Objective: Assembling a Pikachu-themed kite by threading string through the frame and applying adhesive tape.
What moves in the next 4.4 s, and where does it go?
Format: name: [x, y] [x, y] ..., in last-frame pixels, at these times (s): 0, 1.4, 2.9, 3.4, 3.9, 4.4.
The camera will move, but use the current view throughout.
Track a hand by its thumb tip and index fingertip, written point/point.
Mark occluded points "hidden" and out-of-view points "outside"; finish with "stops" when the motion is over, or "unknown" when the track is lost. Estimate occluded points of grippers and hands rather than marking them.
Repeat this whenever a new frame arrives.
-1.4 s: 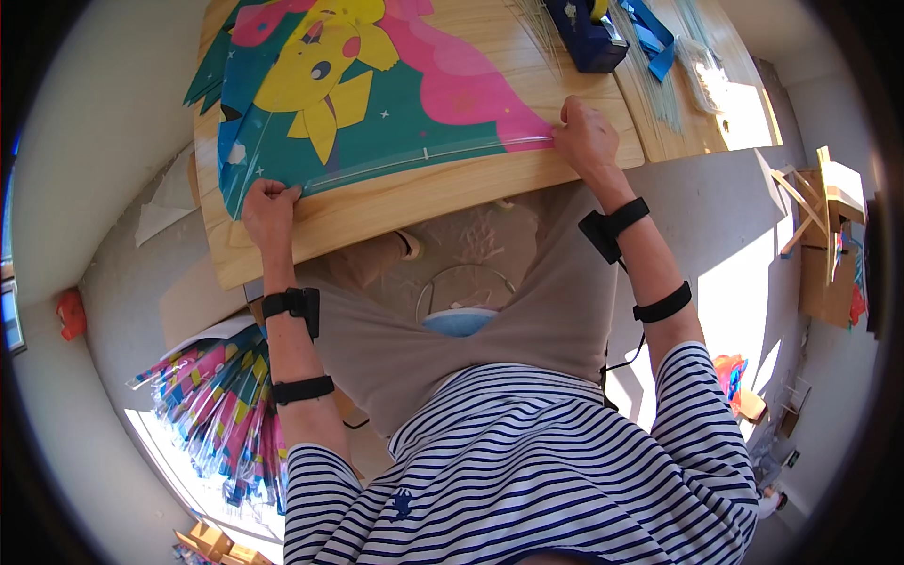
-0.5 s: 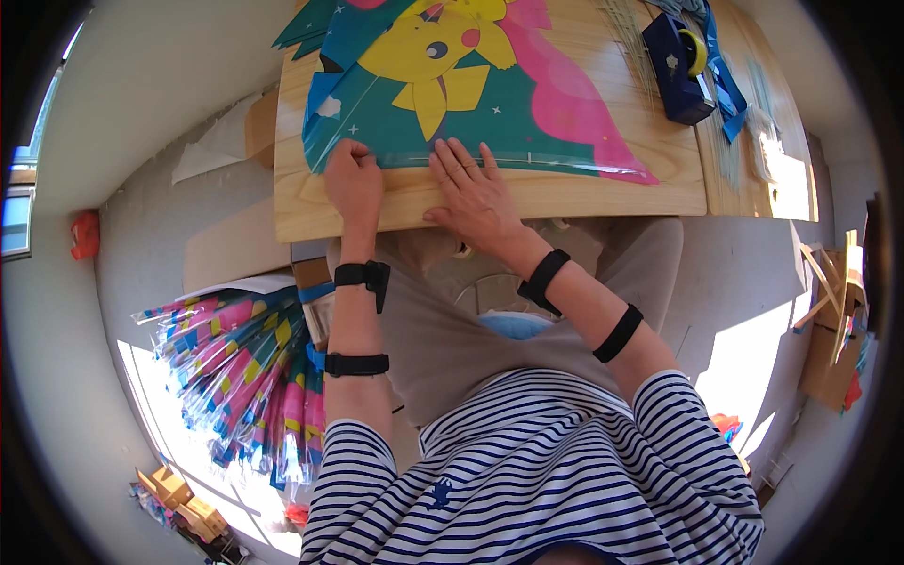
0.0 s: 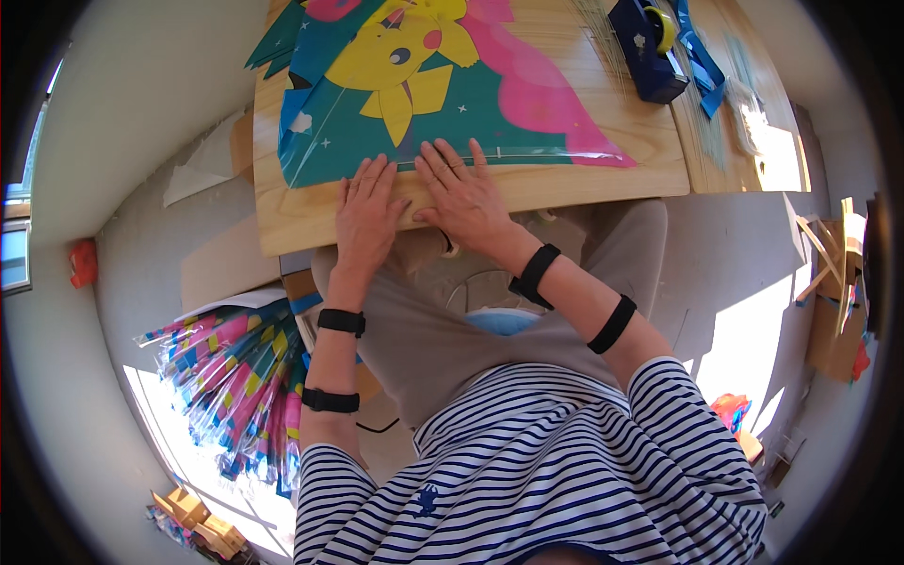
left hand: [402, 201]/[392, 166] [400, 202]/[394, 163] [444, 262]/[439, 240] [475, 245]/[473, 221] [503, 230]/[500, 207] [509, 216]/[501, 189]
right hand: [420, 216]/[423, 160] [676, 86]/[687, 86] [661, 103]/[657, 105] [508, 131]/[508, 132] [498, 145]/[498, 144] [495, 142]/[498, 144]

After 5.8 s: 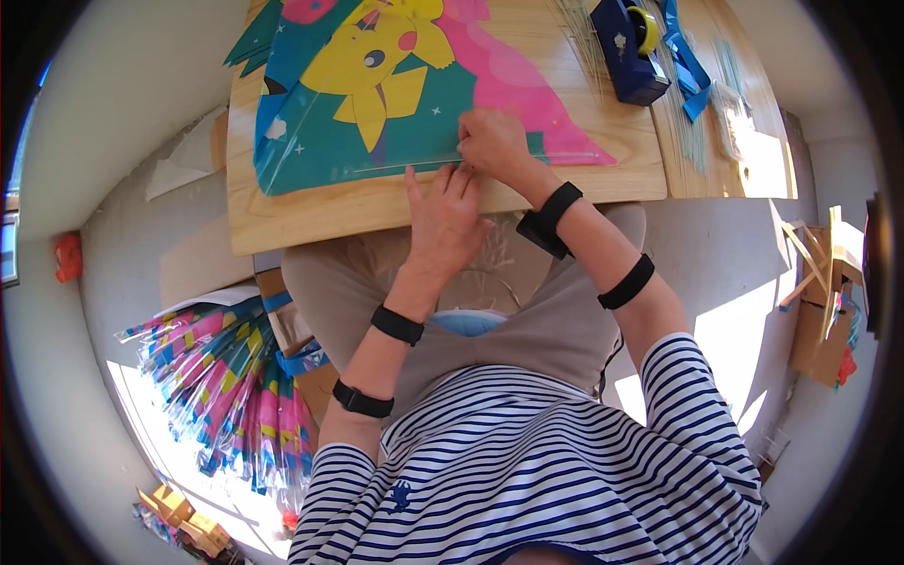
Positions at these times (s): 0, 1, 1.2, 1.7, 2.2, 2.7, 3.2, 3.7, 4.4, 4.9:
left hand: [485, 221]/[481, 173] [474, 232]/[464, 206] [467, 250]/[457, 227] [467, 265]/[459, 243] [462, 269]/[457, 249] [461, 270]/[456, 249] [487, 260]/[481, 234] [503, 244]/[493, 220] [506, 232]/[495, 205] [505, 229]/[496, 198]
right hand: [470, 140]/[468, 139] [653, 57]/[656, 65] [642, 58]/[649, 71] [655, 81]/[651, 90] [653, 91]/[646, 94] [644, 92]/[640, 94] [528, 125]/[526, 123] [493, 138]/[490, 138] [484, 144]/[480, 140] [486, 141]/[481, 138]

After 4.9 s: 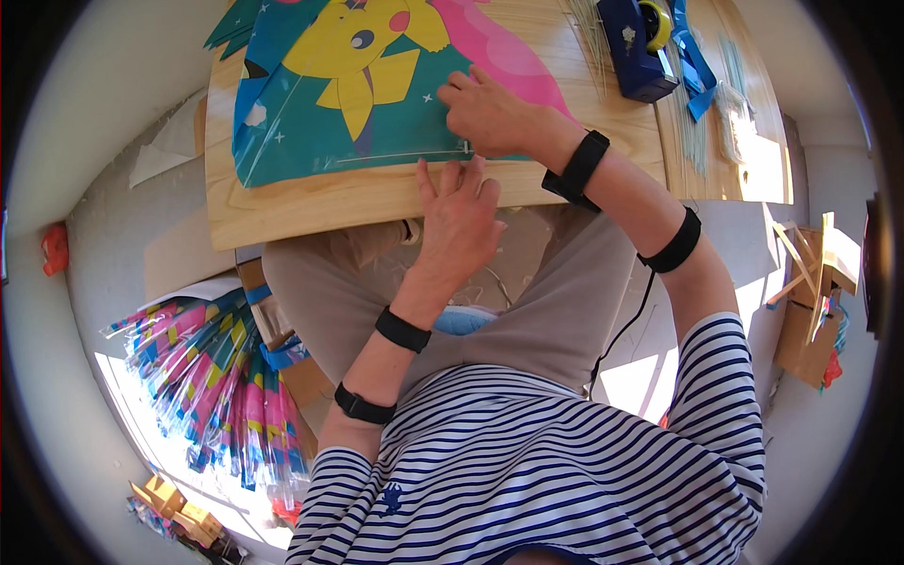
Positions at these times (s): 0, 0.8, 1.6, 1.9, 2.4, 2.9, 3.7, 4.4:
left hand: [497, 225]/[489, 192] [494, 222]/[492, 185] [491, 223]/[487, 183] [415, 203]/[393, 165] [348, 191]/[309, 162] [347, 192]/[308, 160] [353, 187]/[312, 156] [332, 143]/[293, 129]
right hand: [479, 130]/[474, 127] [479, 140]/[485, 134] [485, 131]/[490, 125] [483, 141]/[489, 126] [472, 187]/[484, 146] [481, 175]/[495, 136] [483, 186]/[496, 142] [394, 266]/[396, 216]

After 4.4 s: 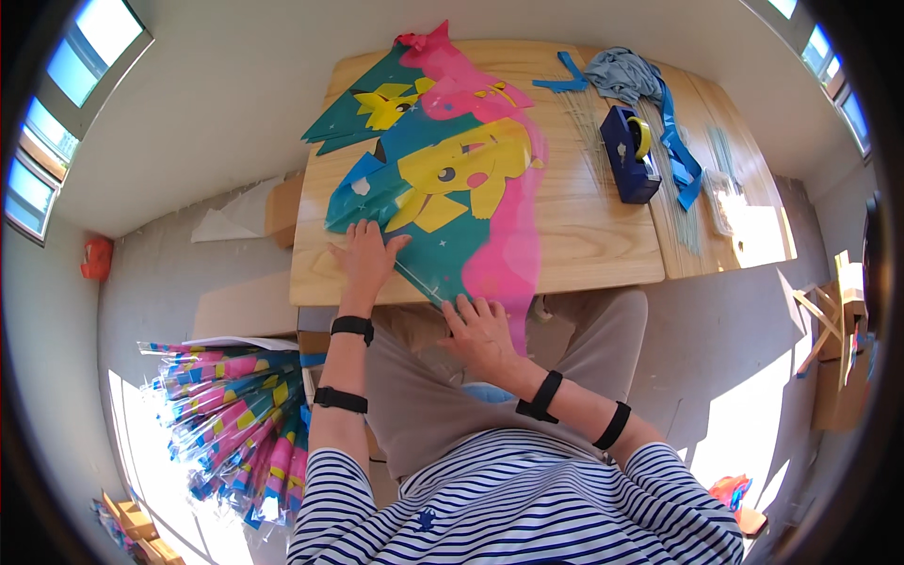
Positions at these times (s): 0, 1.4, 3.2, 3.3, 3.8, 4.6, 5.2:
Pikachu kite: [452, 191] [441, 194] [427, 208] stops
blue ribbon strip: [572, 82] [572, 82] [572, 82] [572, 82] [572, 82] [562, 79] [480, 191]
left hand: [404, 241]/[374, 225] [415, 253]/[392, 217] [470, 251]/[468, 216] [489, 260]/[490, 228] [513, 131]/[512, 110] [556, 101]/[562, 96] [444, 187]/[453, 178]
right hand: [445, 341]/[450, 301] [546, 212]/[560, 184] [511, 269]/[515, 277] [516, 271]/[523, 277] [551, 258]/[561, 261] [549, 264]/[558, 262] [562, 221]/[553, 204]

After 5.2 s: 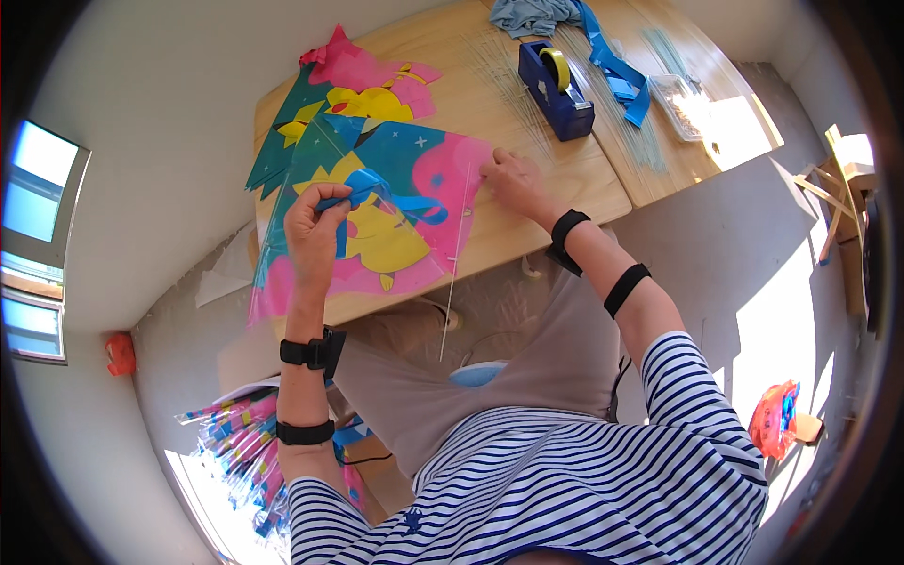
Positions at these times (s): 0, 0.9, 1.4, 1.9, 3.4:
blue ribbon strip: [379, 195] [211, 328] [272, 312] [283, 317] [332, 303]
thin translucent rod: [456, 254] [448, 278] [443, 282] [438, 285] [510, 99]
left hand: [345, 204]/[349, 193] [191, 341]/[186, 335] [254, 331]/[250, 324] [266, 327]/[262, 321] [326, 315]/[321, 301]
right hand: [498, 181]/[483, 168] [462, 206]/[456, 205] [463, 206]/[459, 204] [474, 212]/[469, 214] [512, 121]/[517, 114]

